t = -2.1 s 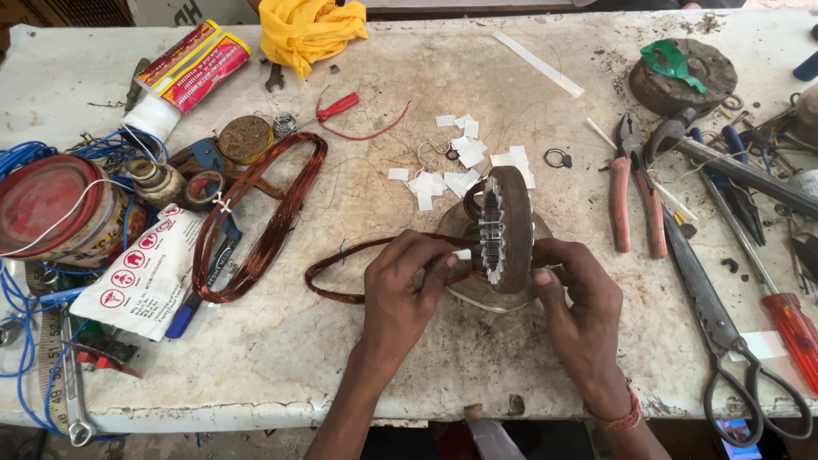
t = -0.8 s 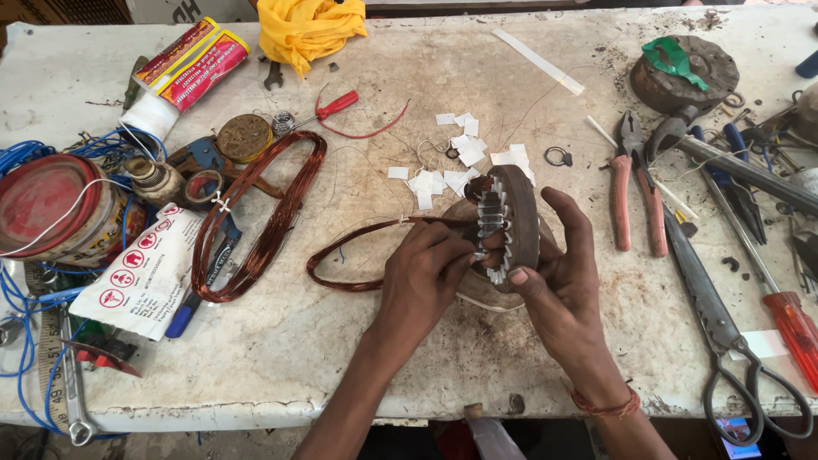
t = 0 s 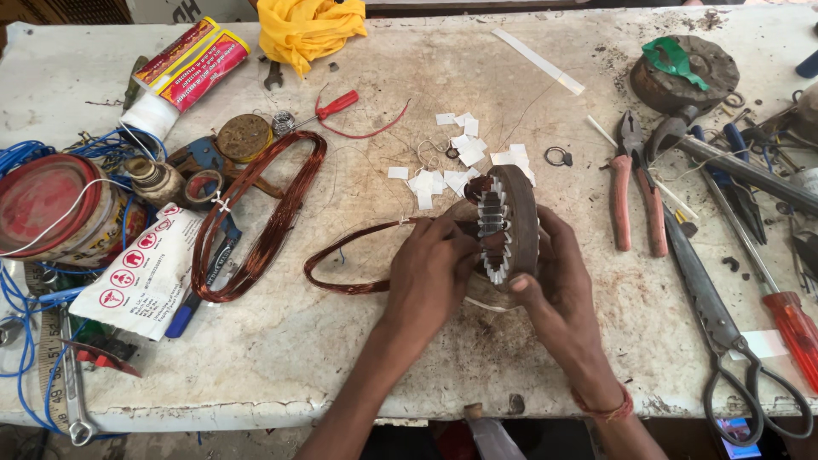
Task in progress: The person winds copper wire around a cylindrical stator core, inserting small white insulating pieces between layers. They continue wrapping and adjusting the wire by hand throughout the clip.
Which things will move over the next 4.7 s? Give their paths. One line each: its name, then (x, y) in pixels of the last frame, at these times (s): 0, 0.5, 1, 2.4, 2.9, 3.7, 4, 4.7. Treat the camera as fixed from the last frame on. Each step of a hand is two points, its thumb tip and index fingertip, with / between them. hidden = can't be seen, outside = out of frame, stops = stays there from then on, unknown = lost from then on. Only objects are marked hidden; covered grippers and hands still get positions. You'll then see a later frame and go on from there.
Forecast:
left hand: (474, 257)/(477, 249) (461, 266)/(468, 251) (457, 286)/(472, 254) (426, 288)/(471, 259) (409, 284)/(473, 254) (418, 290)/(430, 259) (384, 224)/(384, 198) (398, 228)/(398, 225)
right hand: (512, 274)/(533, 211) (479, 297)/(511, 251) (482, 297)/(509, 260) (490, 308)/(508, 258) (537, 246)/(524, 216) (543, 250)/(527, 216) (496, 233)/(517, 209) (500, 232)/(522, 210)

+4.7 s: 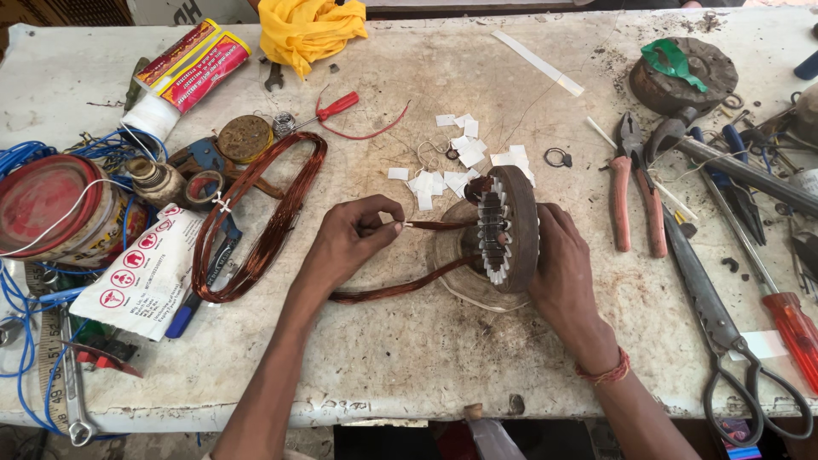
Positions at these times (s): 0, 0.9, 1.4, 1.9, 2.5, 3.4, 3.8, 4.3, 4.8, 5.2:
thin copper wire coil: (394, 259) (395, 260) (394, 259) (394, 259) (395, 260) (399, 260) (390, 245) (399, 239) (407, 243) (412, 243)
left hand: (399, 229)/(398, 227) (411, 231)/(413, 215) (414, 229)/(411, 223) (416, 230)/(424, 218) (424, 234)/(427, 221) (391, 312)/(390, 309) (297, 193)/(361, 209) (305, 205)/(337, 208) (329, 177)/(354, 188) (352, 218)/(385, 211)
right hand: (500, 233)/(522, 211) (502, 234)/(522, 214) (503, 235)/(522, 215) (510, 238)/(522, 213) (507, 237)/(524, 214) (583, 244)/(592, 235) (409, 324)/(414, 287) (371, 337)/(375, 263) (392, 297)/(393, 297) (419, 267)/(409, 279)

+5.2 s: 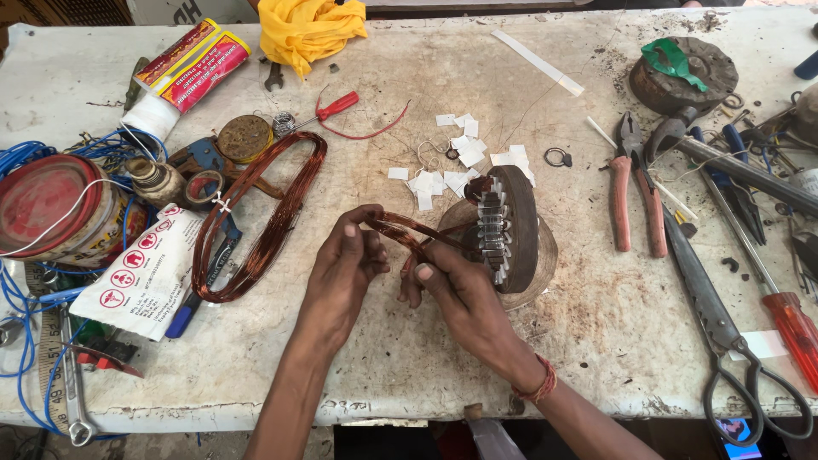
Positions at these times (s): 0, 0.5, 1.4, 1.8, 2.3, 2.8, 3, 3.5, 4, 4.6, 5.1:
thin copper wire coil: (412, 243) (418, 239) (438, 249) (447, 255) (450, 253) (446, 257) (450, 257) (458, 256) (460, 262) (469, 266) (468, 270)
left hand: (352, 218)/(385, 211) (364, 210)/(396, 192) (482, 214)/(481, 216) (484, 219)/(484, 216) (449, 210)/(457, 191) (459, 211)/(471, 205) (465, 216)/(474, 203) (453, 227)/(460, 208) (446, 218)/(461, 209) (448, 238)/(456, 210) (448, 221)/(470, 209)
right hand: (419, 267)/(409, 279) (420, 272)/(414, 286) (567, 238)/(556, 225) (487, 244)/(484, 220) (482, 236)/(473, 210) (510, 243)/(496, 241) (514, 239)/(498, 235) (518, 243)/(513, 233) (514, 234)/(504, 229) (515, 227)/(510, 220) (516, 229)/(509, 205)

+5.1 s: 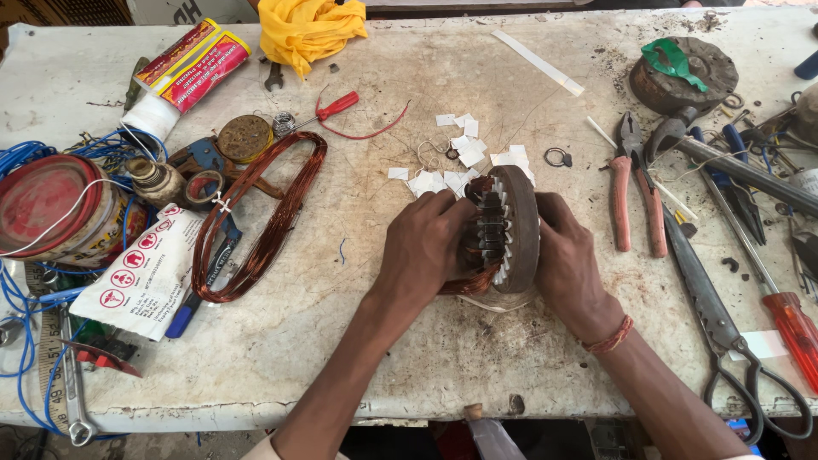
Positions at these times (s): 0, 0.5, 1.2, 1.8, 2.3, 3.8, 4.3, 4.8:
left hand: (448, 221)/(471, 209) (453, 226)/(475, 204) (462, 228)/(475, 208) (467, 221)/(479, 206) (472, 225)/(479, 205) (472, 221)/(478, 210) (472, 226)/(478, 210) (463, 222)/(474, 214)
right hand: (516, 230)/(510, 205) (516, 236)/(511, 203) (534, 236)/(517, 191) (524, 232)/(517, 190) (521, 231)/(515, 194) (517, 223)/(511, 198) stops

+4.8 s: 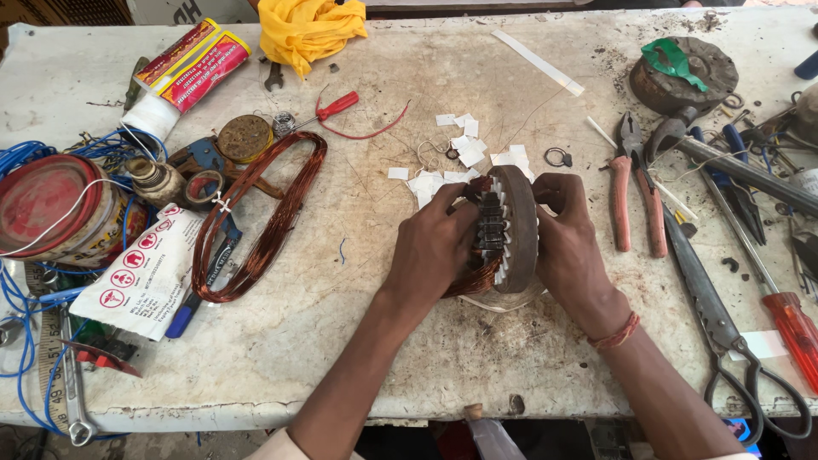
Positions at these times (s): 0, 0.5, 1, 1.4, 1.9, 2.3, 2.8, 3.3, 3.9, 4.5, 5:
thin copper wire coil: (470, 272) (472, 274) (470, 274) (467, 271) (434, 239) (428, 227) (422, 232) (421, 239) stops
left hand: (463, 222)/(474, 214) (469, 237)/(472, 208) (459, 230)/(473, 219) (465, 231)/(471, 211) (490, 302)/(490, 261) (456, 257)/(463, 251) (465, 260)/(465, 246) (477, 256)/(478, 246) (484, 257)/(491, 243) (478, 263)/(485, 253) (460, 265)/(478, 251)
right hand: (511, 225)/(511, 200) (522, 222)/(518, 205) (536, 228)/(524, 212) (535, 258)/(526, 229) (530, 253)/(514, 239) (528, 261)/(519, 251) (523, 262)/(512, 246) (526, 257)/(515, 228) (522, 268)/(514, 240) (523, 269)/(517, 253) (525, 267)/(514, 246)

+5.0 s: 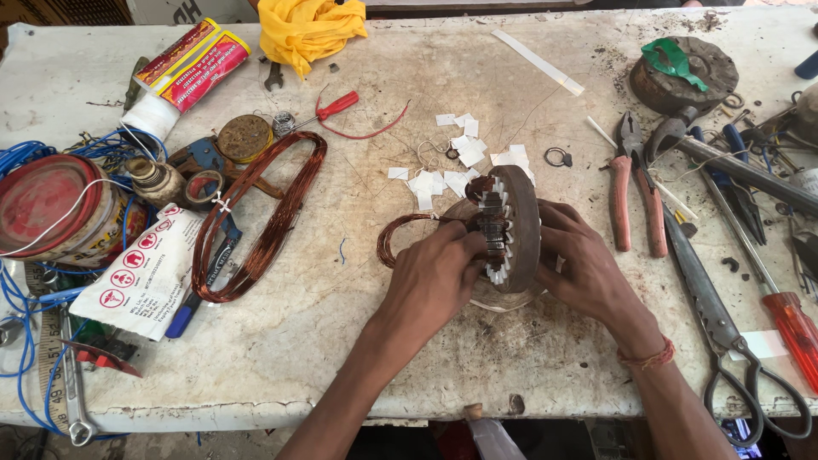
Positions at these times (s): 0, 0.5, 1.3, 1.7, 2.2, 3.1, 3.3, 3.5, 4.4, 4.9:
left hand: (459, 265)/(476, 250) (472, 267)/(481, 251) (468, 266)/(478, 261) (481, 265)/(474, 262) (464, 267)/(486, 250) (466, 242)/(471, 224) (469, 232)/(472, 211) (439, 234)/(467, 205) (457, 236)/(476, 216) (454, 236)/(472, 212)
right hand: (524, 267)/(513, 245) (526, 263)/(514, 241) (522, 272)/(514, 255) (523, 262)/(513, 243) (524, 266)/(516, 247) (523, 246)/(523, 239) (521, 247)/(523, 243) (518, 240)/(519, 221) (514, 236)/(523, 221) (534, 253)/(526, 237)

